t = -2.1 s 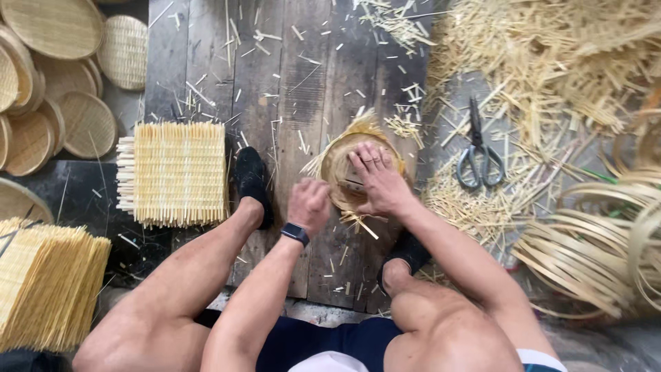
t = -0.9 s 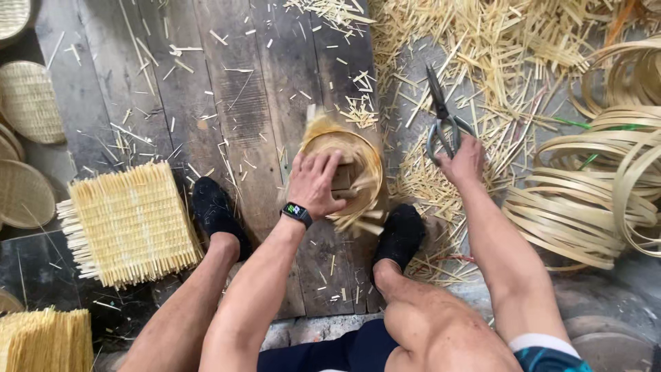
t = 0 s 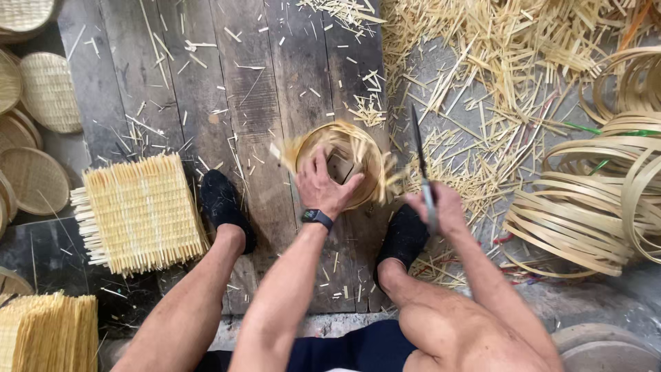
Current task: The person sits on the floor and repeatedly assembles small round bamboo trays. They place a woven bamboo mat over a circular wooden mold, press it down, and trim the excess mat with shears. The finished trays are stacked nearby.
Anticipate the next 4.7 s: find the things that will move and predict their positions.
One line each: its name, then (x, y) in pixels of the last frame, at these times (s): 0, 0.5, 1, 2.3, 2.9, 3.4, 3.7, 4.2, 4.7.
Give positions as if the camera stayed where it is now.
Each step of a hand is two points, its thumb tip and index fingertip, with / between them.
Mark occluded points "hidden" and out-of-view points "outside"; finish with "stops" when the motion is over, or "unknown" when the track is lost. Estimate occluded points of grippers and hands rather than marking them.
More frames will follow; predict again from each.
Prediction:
large metal shears: (426, 184) (415, 180) (406, 181) (412, 160) (392, 153) (393, 152) (395, 154) (399, 160) (400, 166)
round wooden mold with handle: (339, 165) (348, 168) (347, 168) (350, 173) (353, 178) (351, 178) (352, 180) (350, 184) (345, 177)
round woven bamboo tray: (337, 164) (348, 168) (348, 169) (346, 172) (348, 176) (347, 177) (347, 180) (344, 182) (341, 178)
left hand: (361, 176)/(320, 143) (374, 162)/(318, 162) (372, 160)/(317, 166) (362, 192)/(332, 148) (357, 205)/(348, 148) (357, 187)/(328, 151) (349, 197)/(341, 149) (341, 196)/(358, 153) (363, 194)/(317, 152)
right hand: (409, 199)/(421, 199) (413, 195)/(436, 181) (408, 193)/(429, 189) (423, 159)/(429, 153) (404, 159)/(423, 152) (416, 155)/(422, 149) (413, 158)/(422, 151) (413, 154)/(420, 149) (403, 155)/(415, 147)

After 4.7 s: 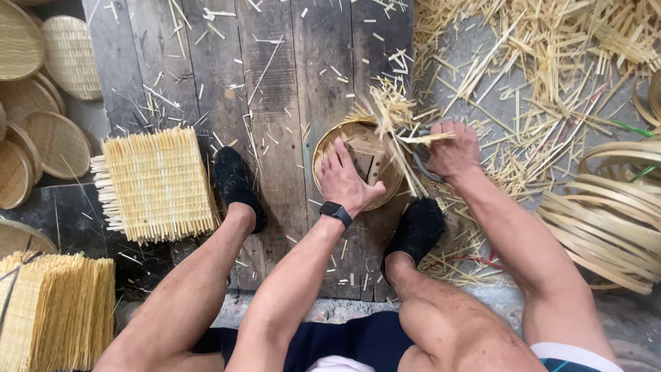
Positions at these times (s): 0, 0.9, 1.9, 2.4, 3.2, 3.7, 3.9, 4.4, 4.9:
large metal shears: (421, 157) (448, 148) (428, 148) (421, 148) (425, 142) (422, 145) (413, 140) (413, 142) (473, 124)
left hand: (380, 183)/(335, 136) (362, 191)/(352, 134) (380, 181)/(347, 130) (372, 185)/(344, 127) (356, 194)/(365, 139) (375, 179)/(326, 137) (371, 183)/(338, 135) (364, 190)/(354, 133) (351, 132)/(338, 116)
right hand: (426, 145)/(441, 137) (432, 161)/(424, 171) (453, 156)/(459, 152) (427, 166)/(452, 155) (438, 149)/(454, 141) (431, 157)/(448, 148) (423, 159)/(445, 141) (422, 155)/(444, 146) (461, 153)/(485, 136)

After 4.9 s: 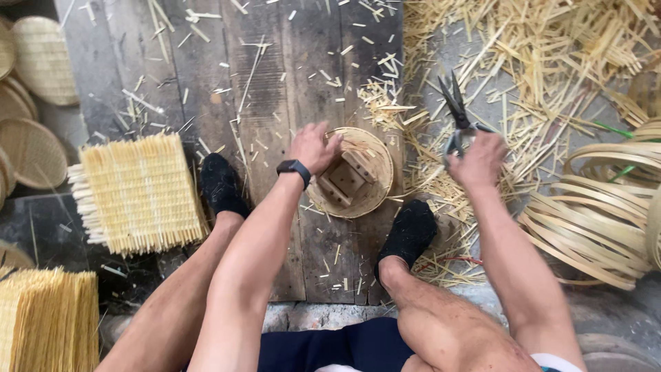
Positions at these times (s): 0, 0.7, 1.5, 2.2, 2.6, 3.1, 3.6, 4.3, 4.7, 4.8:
round wooden mold with handle: (349, 174) (362, 182) (360, 171) (355, 172) (371, 158) (384, 156) (419, 160) (349, 139) stops
round woven bamboo tray: (350, 173) (364, 179) (359, 174) (354, 172) (359, 150) (357, 137) (288, 48) hidden hidden hidden
square woven bamboo mat: (142, 193) (142, 193) (142, 193) (142, 193) (142, 193) (142, 193) (142, 193) (142, 193) (134, 179) (135, 178)
left hand: (341, 135)/(328, 118) (370, 139)/(366, 131) (315, 165)/(318, 166) (339, 205)/(340, 210) (336, 175)/(334, 159) (329, 130)/(333, 127) (266, 97)/(277, 106) (221, 145)/(196, 139) (200, 171)/(159, 174) (196, 171)/(169, 174)
right hand: (450, 153)/(473, 136) (401, 165)/(406, 168) (401, 182)/(399, 176) (387, 191)/(387, 194) (377, 172)/(398, 147) (390, 165)/(386, 145) (438, 174)/(420, 159) (379, 162)/(373, 159) (382, 163)/(373, 168) (383, 165)/(374, 169)

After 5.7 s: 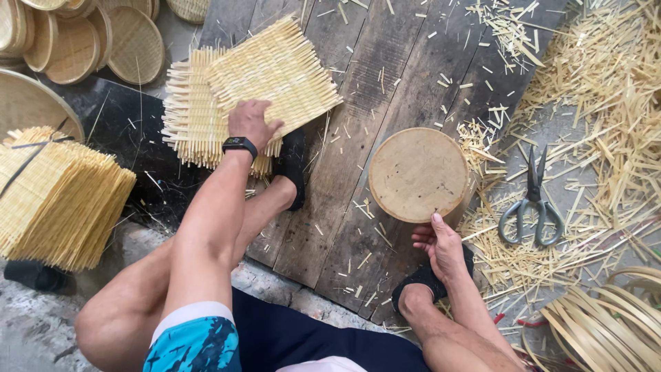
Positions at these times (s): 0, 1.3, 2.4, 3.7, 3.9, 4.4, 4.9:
square woven bamboo mat: (274, 80) (423, 179) (422, 188) stops
thin bamboo hoop: hidden hidden outside outside (569, 248) (482, 304) (448, 284)
left hand: (283, 121)/(270, 102) (370, 223)/(381, 208) (323, 145)/(313, 133) (463, 207)/(472, 184) (476, 189)/(498, 200) (460, 186)/(471, 234) (455, 173)/(437, 213)
right hand: (437, 218)/(424, 224) (459, 205)/(462, 199) outside outside (591, 327)/(589, 303) (486, 244)/(507, 238) (440, 214)/(461, 210)

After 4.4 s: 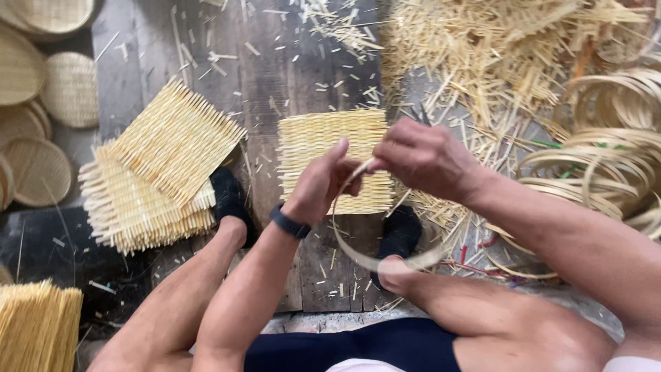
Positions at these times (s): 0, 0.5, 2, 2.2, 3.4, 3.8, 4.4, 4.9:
square woven bamboo mat: (334, 160) (334, 160) (334, 160) (334, 160) (349, 158) (346, 159) (348, 154) (336, 175)
thin bamboo hoop: (396, 212) (375, 217) (333, 164) (334, 166) (345, 170) (344, 168) (343, 168) (337, 178)
left hand: (340, 138)/(369, 171) (338, 135)/(346, 172) (291, 165)/(286, 162) (292, 166)/(287, 164) (331, 132)/(328, 131) (332, 133)/(328, 129) (330, 130)/(327, 129) (333, 131)/(323, 142)
right hand: (369, 165)/(378, 153) (340, 166)/(352, 156) (374, 158)/(376, 149) (376, 160)/(379, 153) (317, 213)/(315, 174) (317, 215)/(316, 180) (318, 212)/(315, 182) (351, 133)/(356, 151)

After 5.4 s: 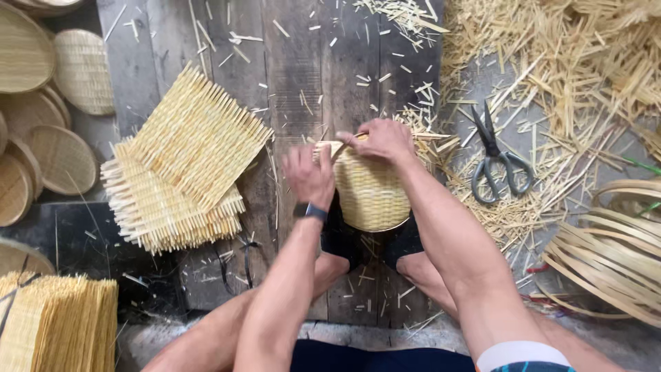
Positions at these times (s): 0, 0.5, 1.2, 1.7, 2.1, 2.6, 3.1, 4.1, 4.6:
large metal shears: (495, 156) (495, 156) (495, 156) (495, 156) (495, 156) (495, 156) (484, 167) (451, 174) (453, 172)
round wooden mold with handle: hidden hidden hidden (384, 180) (366, 166) (385, 178) (379, 183) (391, 190) (393, 182)
square woven bamboo mat: (372, 184) (373, 179) (378, 176) (386, 178) (369, 163) (389, 176) (376, 181) (386, 188) (387, 184)
left hand: (326, 145)/(316, 147) (331, 151)/(334, 160) (351, 161)/(344, 149) (380, 216)/(383, 213) (323, 188)/(323, 180) (349, 186)/(341, 176) (369, 199)/(372, 155) (380, 213)/(395, 163) (407, 205)/(369, 162)
right hand: (338, 135)/(359, 135) (336, 137)/(366, 125) (372, 230)/(367, 195) (437, 191)/(453, 157) (342, 186)/(379, 133) (383, 189)/(409, 151) (476, 195)/(481, 184) (448, 179)/(474, 179) (457, 187)/(479, 177)

